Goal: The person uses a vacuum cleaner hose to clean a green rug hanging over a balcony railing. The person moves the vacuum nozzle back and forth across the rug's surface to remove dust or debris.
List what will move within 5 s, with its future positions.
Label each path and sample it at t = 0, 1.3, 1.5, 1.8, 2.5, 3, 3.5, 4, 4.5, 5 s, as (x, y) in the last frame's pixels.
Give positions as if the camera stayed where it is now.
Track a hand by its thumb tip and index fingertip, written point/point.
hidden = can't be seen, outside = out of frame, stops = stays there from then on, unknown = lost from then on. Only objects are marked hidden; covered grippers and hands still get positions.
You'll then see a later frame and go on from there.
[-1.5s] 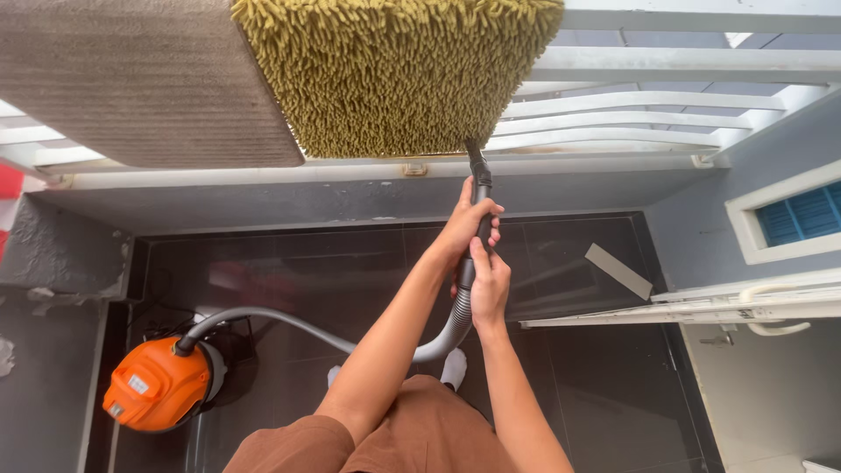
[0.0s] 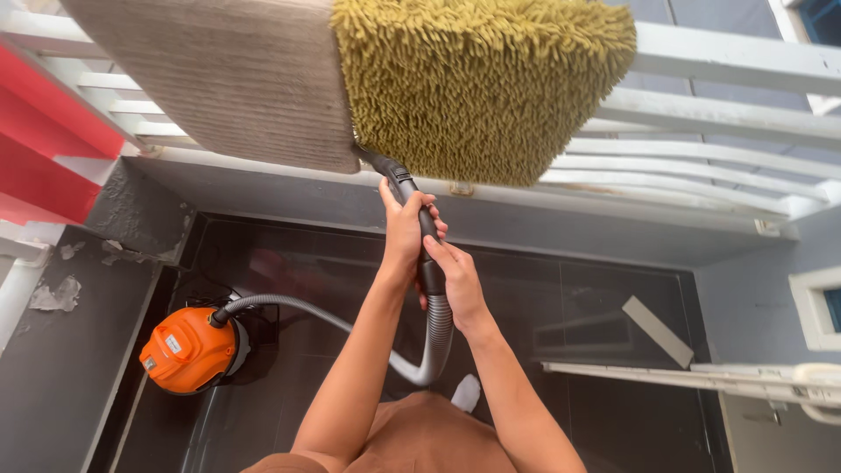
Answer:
vacuum hose with black handle and nozzle: (426, 230) (481, 261) (475, 248) (427, 241) (442, 257) (376, 230) (454, 226) (341, 235) (470, 237) (403, 224)
left hand: (425, 197)/(404, 175) (500, 233)/(472, 188) (490, 225)/(474, 192) (438, 207)/(432, 188) (454, 246)/(459, 185) (381, 200)/(361, 166) (466, 204)/(425, 161) (346, 197)/(350, 170) (485, 204)/(447, 174) (417, 197)/(414, 159)
right hand: (431, 238)/(416, 256) (489, 278)/(464, 294) (477, 265)/(454, 288) (428, 264)/(408, 281) (421, 278)/(418, 287) (378, 246)/(371, 270) (460, 238)/(442, 261) (337, 246)/(340, 268) (478, 247)/(458, 269) (389, 245)/(387, 252)

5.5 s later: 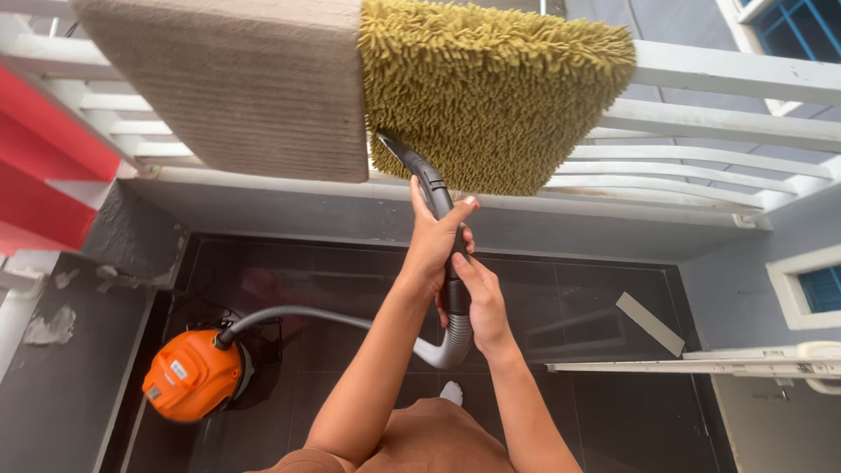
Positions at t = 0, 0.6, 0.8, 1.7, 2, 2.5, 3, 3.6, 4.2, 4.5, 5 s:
vacuum hose with black handle and nozzle: (451, 236) (508, 247) (458, 246) (531, 246) (426, 243) (524, 250) (541, 245) (450, 240) (568, 254) (430, 236) (476, 230)
left hand: (472, 202)/(411, 179) (538, 215)/(496, 180) (484, 204)/(443, 176) (547, 232)/(533, 175) (436, 220)/(409, 178) (539, 226)/(475, 179) (563, 227)/(552, 173) (464, 215)/(414, 174) (599, 236)/(578, 179) (450, 210)/(443, 169) (492, 198)/(437, 162)
right hand: (461, 256)/(444, 279) (504, 264)/(485, 277) (460, 261)/(445, 275) (516, 269)/(505, 273) (424, 269)/(417, 279) (537, 277)/(507, 289) (534, 264)/(522, 264) (461, 269)/(442, 281) (555, 273)/(542, 269) (417, 261)/(415, 257) (491, 258)/(467, 277)

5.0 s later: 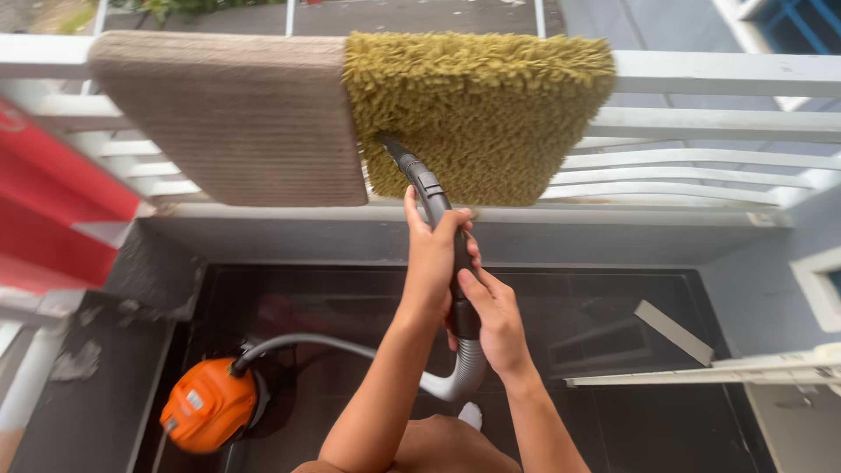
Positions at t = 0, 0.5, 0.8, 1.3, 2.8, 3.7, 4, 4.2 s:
vacuum hose with black handle and nozzle: (455, 247) (588, 254) (447, 242) (405, 249) (435, 250) (464, 252) (400, 247) (421, 253)
left hand: (466, 215)/(415, 184) (619, 230)/(589, 186) (462, 211)/(466, 187) (409, 213)/(371, 188) (441, 215)/(405, 188) (479, 222)/(481, 190) (406, 216)/(395, 197) (427, 221)/(393, 195)
right hand: (469, 273)/(449, 294) (588, 280)/(563, 281) (436, 270)/(437, 263) (418, 271)/(404, 287) (441, 273)/(427, 283) (452, 277)/(450, 273) (401, 269)/(394, 277) (433, 272)/(414, 286)

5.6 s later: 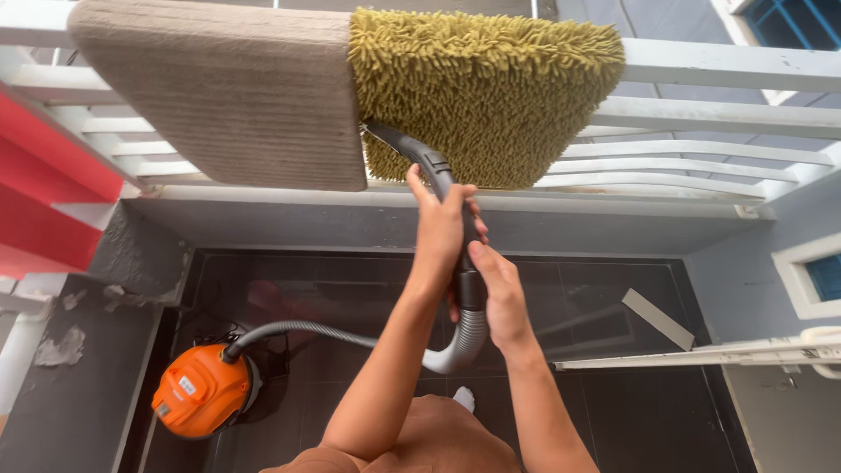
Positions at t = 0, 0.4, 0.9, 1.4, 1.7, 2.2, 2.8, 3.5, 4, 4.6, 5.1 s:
vacuum hose with black handle and nozzle: (461, 226) (598, 244) (435, 223) (518, 230) (532, 240) (388, 241) (530, 253) (449, 249) (562, 251) (412, 250) (508, 240)
left hand: (467, 186)/(428, 160) (622, 214)/(581, 169) (442, 186)/(435, 164) (539, 206)/(490, 159) (559, 221)/(547, 164) (395, 203)/(386, 181) (551, 223)/(511, 179) (461, 210)/(452, 181) (585, 221)/(518, 181) (424, 211)/(421, 184) (524, 204)/(461, 173)
right hand: (481, 245)/(456, 267) (591, 274)/(569, 274) (442, 243)/(430, 249) (538, 263)/(501, 278) (541, 274)/(522, 255) (379, 269)/(384, 269) (525, 281)/(509, 294) (433, 287)/(431, 289) (578, 278)/(539, 286) (395, 286)/(396, 286) (518, 278)/(491, 279)

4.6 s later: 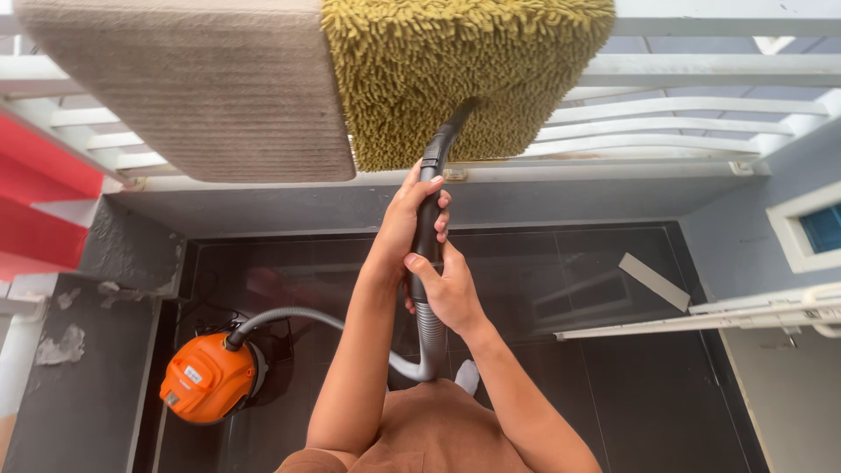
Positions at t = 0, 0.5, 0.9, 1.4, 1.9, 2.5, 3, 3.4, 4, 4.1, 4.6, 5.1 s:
vacuum hose with black handle and nozzle: (427, 221) (527, 209) (546, 210) (397, 208) (549, 205) (523, 206) (418, 208) (605, 207) (402, 206) (380, 205) (603, 209) (523, 198)
left hand: (439, 180)/(436, 153) (545, 171)/(478, 140) (566, 183)/(522, 143) (404, 169)/(403, 161) (567, 171)/(497, 130) (548, 176)/(533, 126) (428, 171)/(402, 130) (625, 177)/(556, 131) (408, 166)/(395, 142) (384, 168)/(368, 144) (629, 182)/(549, 132) (541, 165)/(540, 118)
right hand: (409, 256)/(410, 257) (537, 248)/(509, 250) (545, 235)/(530, 246) (380, 228)/(386, 242) (556, 241)/(530, 252) (502, 238)/(498, 241) (413, 259)/(406, 259) (611, 238)/(576, 251) (390, 234)/(393, 238) (377, 235)/(376, 241) (615, 251)/(575, 245) (501, 238)/(503, 229)

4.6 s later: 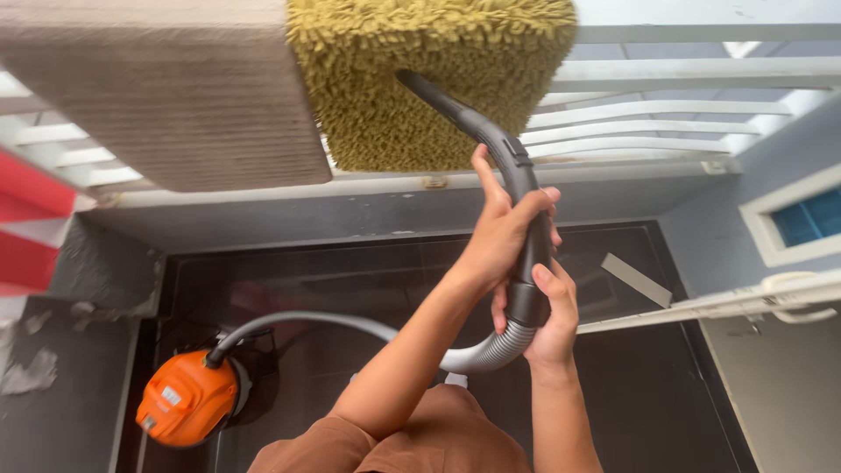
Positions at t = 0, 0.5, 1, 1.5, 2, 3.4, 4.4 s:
vacuum hose with black handle and nozzle: (534, 223) (455, 216) (382, 223) (524, 230) (361, 221) (371, 192) (416, 186)
left hand: (554, 196)/(479, 147) (468, 183)/(468, 133) (386, 182)/(335, 136) (544, 201)/(498, 143) (367, 190)/(328, 131) (369, 141)/(368, 126) (413, 140)/(421, 158)
right hand: (546, 267)/(510, 261) (434, 259)/(440, 249) (394, 276)/(380, 271) (520, 269)/(498, 272) (361, 276)/(360, 268) (365, 260)/(358, 254) (418, 226)/(408, 248)

